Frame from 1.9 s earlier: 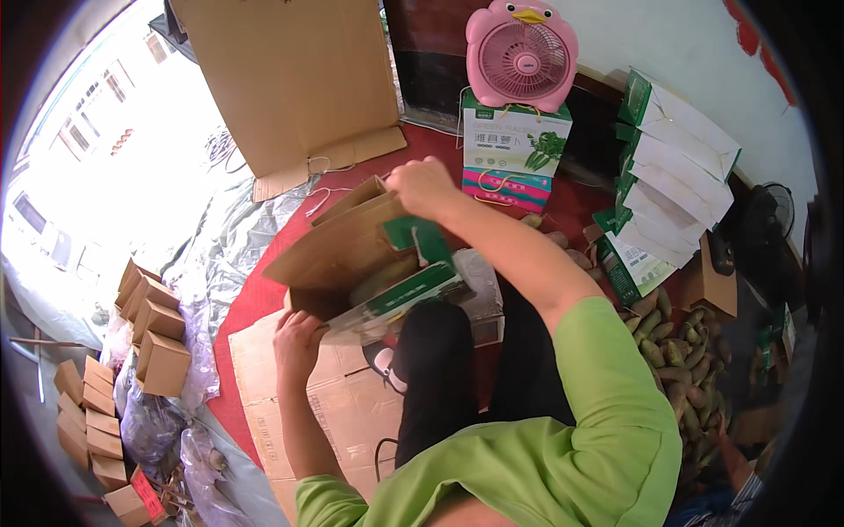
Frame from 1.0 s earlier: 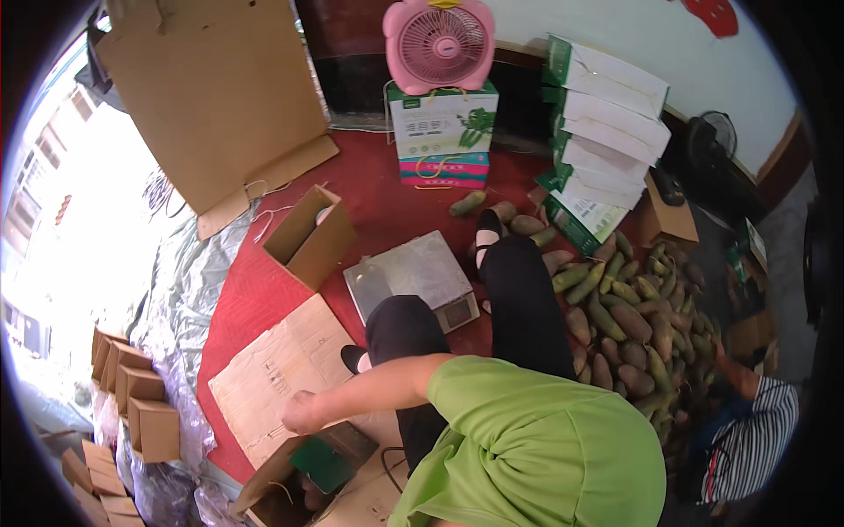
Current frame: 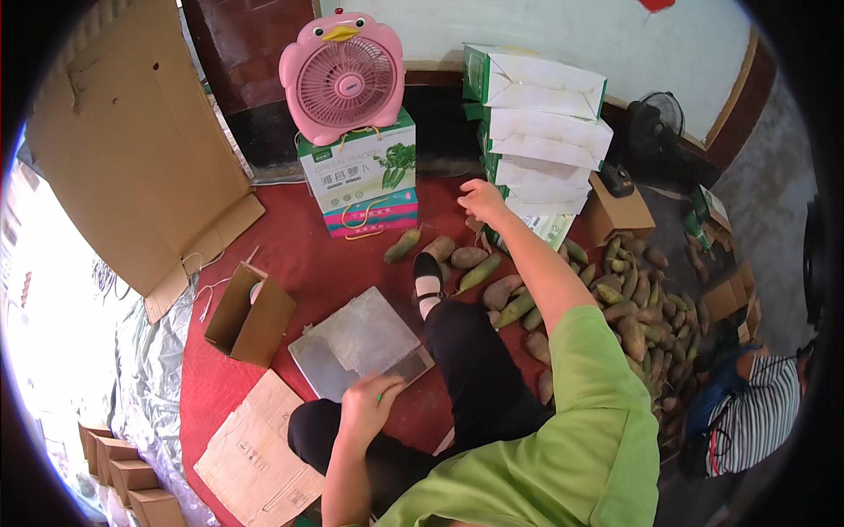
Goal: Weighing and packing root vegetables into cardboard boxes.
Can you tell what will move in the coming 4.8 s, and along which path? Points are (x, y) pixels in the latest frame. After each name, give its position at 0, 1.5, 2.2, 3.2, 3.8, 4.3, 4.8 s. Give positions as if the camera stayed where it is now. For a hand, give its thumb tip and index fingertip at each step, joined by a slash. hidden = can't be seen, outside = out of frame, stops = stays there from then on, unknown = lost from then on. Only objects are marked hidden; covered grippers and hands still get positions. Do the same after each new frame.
green and white cardboard gift box: (534, 82) (521, 76) (518, 71) (492, 82) (511, 76) (501, 42) (255, 285)
left hand: (397, 390)/(399, 381) (377, 375)/(376, 370) (377, 377)/(377, 372) (377, 379)/(374, 374) (376, 385)/(374, 380) (366, 391)/(364, 380) (303, 371)/(269, 341)
right hand: (455, 204)/(458, 192) (492, 112)/(465, 72) (531, 100)/(516, 61) (416, 88)/(450, 79) (457, 63)/(480, 64) (542, 16)/(539, 18) (408, 166)/(392, 176)

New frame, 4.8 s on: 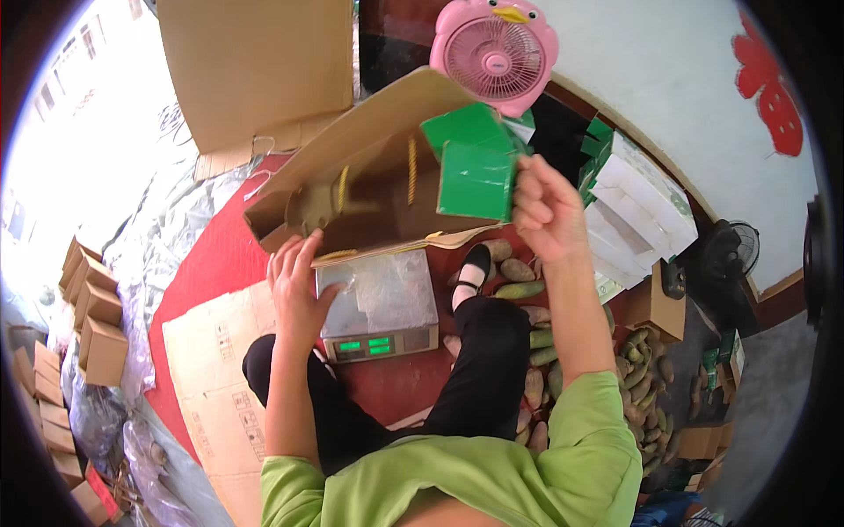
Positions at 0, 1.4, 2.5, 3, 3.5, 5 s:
green and white cardboard gift box: (382, 178) (381, 267) (376, 266) (371, 271) (366, 263) (382, 265)
long brownish-green radish: hidden (516, 387) (513, 390) (546, 275) (383, 271) hidden
stout brown root vegetable: hidden (510, 374) (510, 374) (510, 374) hidden (476, 391)
left hand: (335, 287)/(321, 243) (349, 310)/(358, 301) (342, 305)/(346, 299) (345, 310)/(351, 306) (346, 311)/(353, 311) (335, 310)/(338, 304)
right hand: (540, 160)/(523, 161) (503, 319)/(502, 313) (490, 409)/(493, 396) (564, 285)/(580, 260) (373, 262)/(382, 238) (465, 399)/(487, 397)

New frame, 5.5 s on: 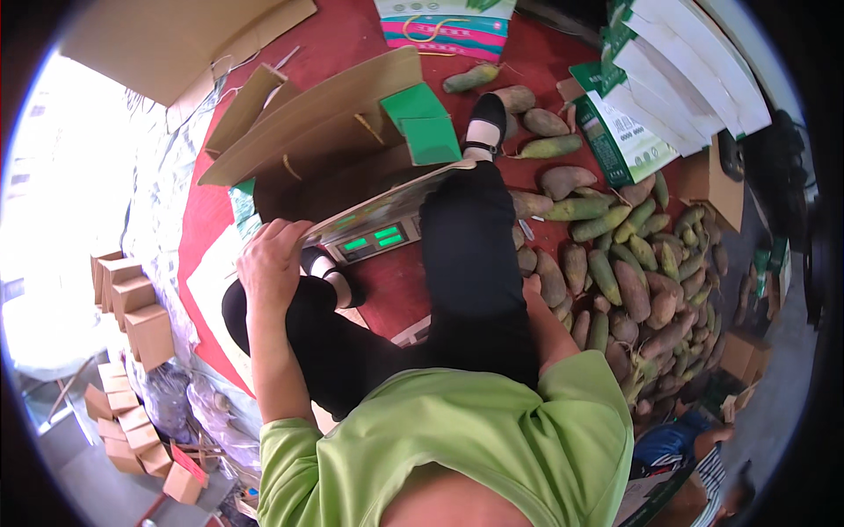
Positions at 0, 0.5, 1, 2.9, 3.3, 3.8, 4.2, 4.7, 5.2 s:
green and white cardboard gift box: (336, 158) (331, 170) (329, 177) (363, 154) (328, 173) (315, 179) (310, 189) (307, 189) (314, 180)
stout brown root vegetable: (526, 263) (566, 210) (323, 141) (308, 183) (308, 183) hidden hidden hidden hidden
plump pinkish-brown root vegetable: hidden hidden hidden hidden (558, 118) (345, 182) (320, 188) hidden hidden
left hand: (300, 235)/(307, 225) (307, 250)/(316, 232) (308, 241)/(317, 230) (323, 225)/(329, 213) (309, 249)/(316, 231) (317, 253)/(319, 244) (322, 266)/(326, 246) (319, 264)/(320, 246) (313, 251)/(316, 235)
right hand: (506, 276)/(527, 276) (552, 233)/(568, 211) (364, 172)/(345, 108) (550, 283)/(569, 258) (546, 151)/(576, 88) (378, 186)/(341, 158) (331, 194)/(330, 192) (369, 198)/(369, 194) (326, 188)/(318, 185)

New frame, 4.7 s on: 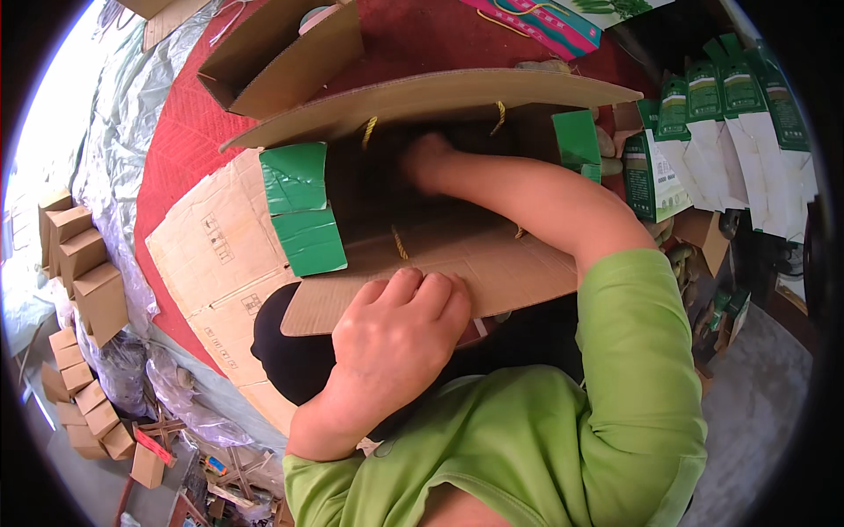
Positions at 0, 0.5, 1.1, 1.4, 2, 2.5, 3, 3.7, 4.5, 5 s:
green and white cardboard gift box: (422, 195) (445, 190) (502, 169) (494, 151) (485, 151) (491, 167) (479, 181) (473, 194) (515, 182) (488, 160)
tapered pinkish-brown root vegetable: hidden hidden hidden (522, 318) hidden hidden (587, 283) (588, 228) hidden hidden
oval brown root vegetable: hidden hidden hidden hidden hidden hidden hidden hidden (558, 378) (550, 357)
left hand: (440, 318)/(446, 293) (431, 297)/(442, 276) (414, 257)/(420, 239) (398, 250)/(398, 236) (393, 250)/(397, 241) (421, 267)/(423, 258) (436, 281)/(434, 275) (439, 274)/(434, 272) (426, 263)/(425, 252) (401, 242)/(403, 235)
right hand: (416, 178)/(413, 171) (390, 167)/(371, 157) (635, 207)/(637, 189) (543, 283)/(548, 276) (501, 318)/(510, 301) (497, 301)/(503, 281) (579, 293)/(594, 268) (580, 223)/(621, 140) (583, 281)/(584, 272) (535, 355)/(547, 343)

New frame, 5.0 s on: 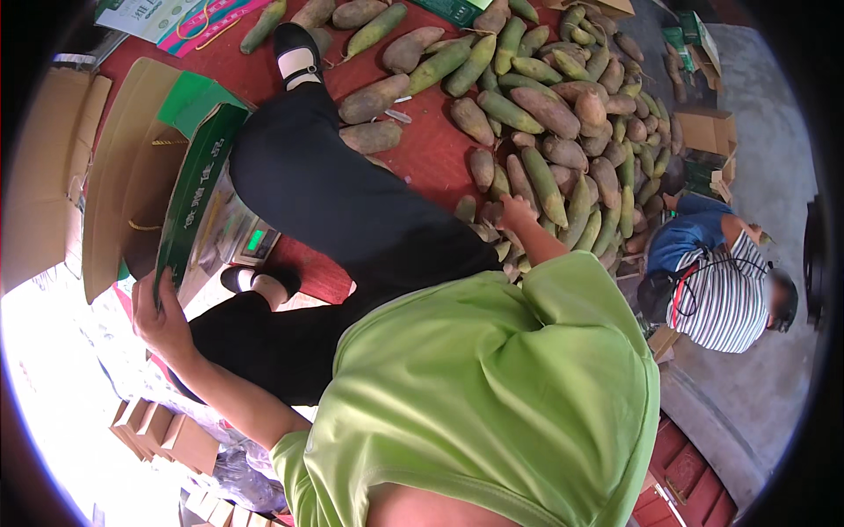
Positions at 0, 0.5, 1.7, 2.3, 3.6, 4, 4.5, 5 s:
green and white cardboard gift box: (165, 184) (168, 187) (173, 199) (173, 185) (171, 194) (169, 202) (167, 202) (170, 195)
oval brown root vegetable: (493, 217) (492, 214) (152, 149) (199, 176) stops
round greenish-brown root vegetable: hidden hidden hidden hidden (469, 173) (439, 75) (173, 149) hidden
left hand: (162, 274)/(159, 270) (173, 274)/(166, 268) (191, 289)/(176, 288) (161, 286)/(151, 273) (162, 291)/(158, 293) (170, 300)/(161, 306) (175, 303)/(161, 309) (155, 314)/(152, 306)
right hand: (498, 224)/(503, 203) (502, 221)/(501, 204) (152, 156)/(120, 120) (430, 120)/(432, 111) (454, 184)/(461, 157) (412, 91)/(425, 59) (138, 151)/(105, 89) (379, 116)/(378, 103)

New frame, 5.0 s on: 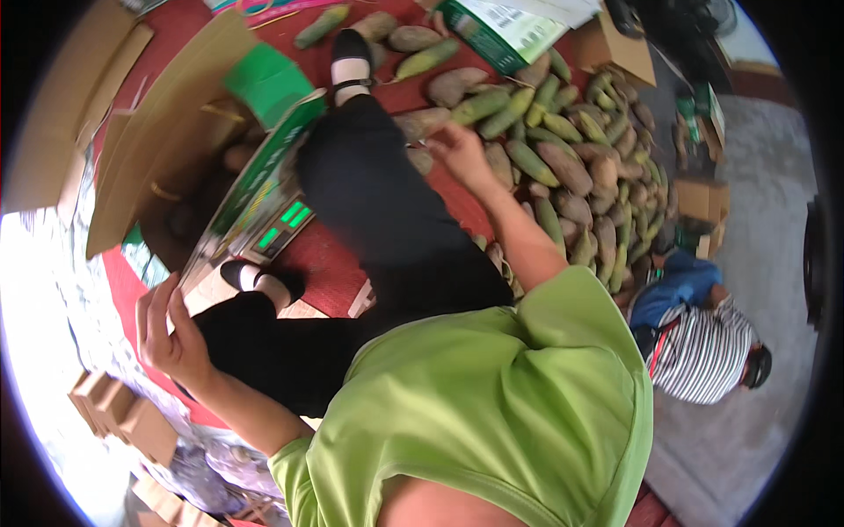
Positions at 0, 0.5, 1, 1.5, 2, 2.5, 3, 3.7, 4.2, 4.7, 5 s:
long green radish: (552, 234) (552, 234) (549, 224) (512, 189) (403, 32) (220, 158) stops
left hand: (172, 285)/(171, 275) (156, 269)/(155, 256) (171, 258)/(172, 250) (220, 264)/(202, 257) (207, 273)/(193, 270) (177, 271)/(168, 266) (156, 281)/(153, 271) (143, 271)/(141, 258) (150, 264)/(147, 254) (159, 261)/(152, 257) (160, 261)/(152, 256)
right hand: (429, 144)/(431, 132) (500, 230)/(504, 221) (542, 254)/(561, 244) (517, 226)/(524, 215) (435, 78)/(433, 21) (220, 100)/(200, 56) (467, 146)/(466, 138) (466, 251)/(474, 231) (473, 240)/(477, 230) (480, 212)/(480, 192) (477, 193)/(478, 177)

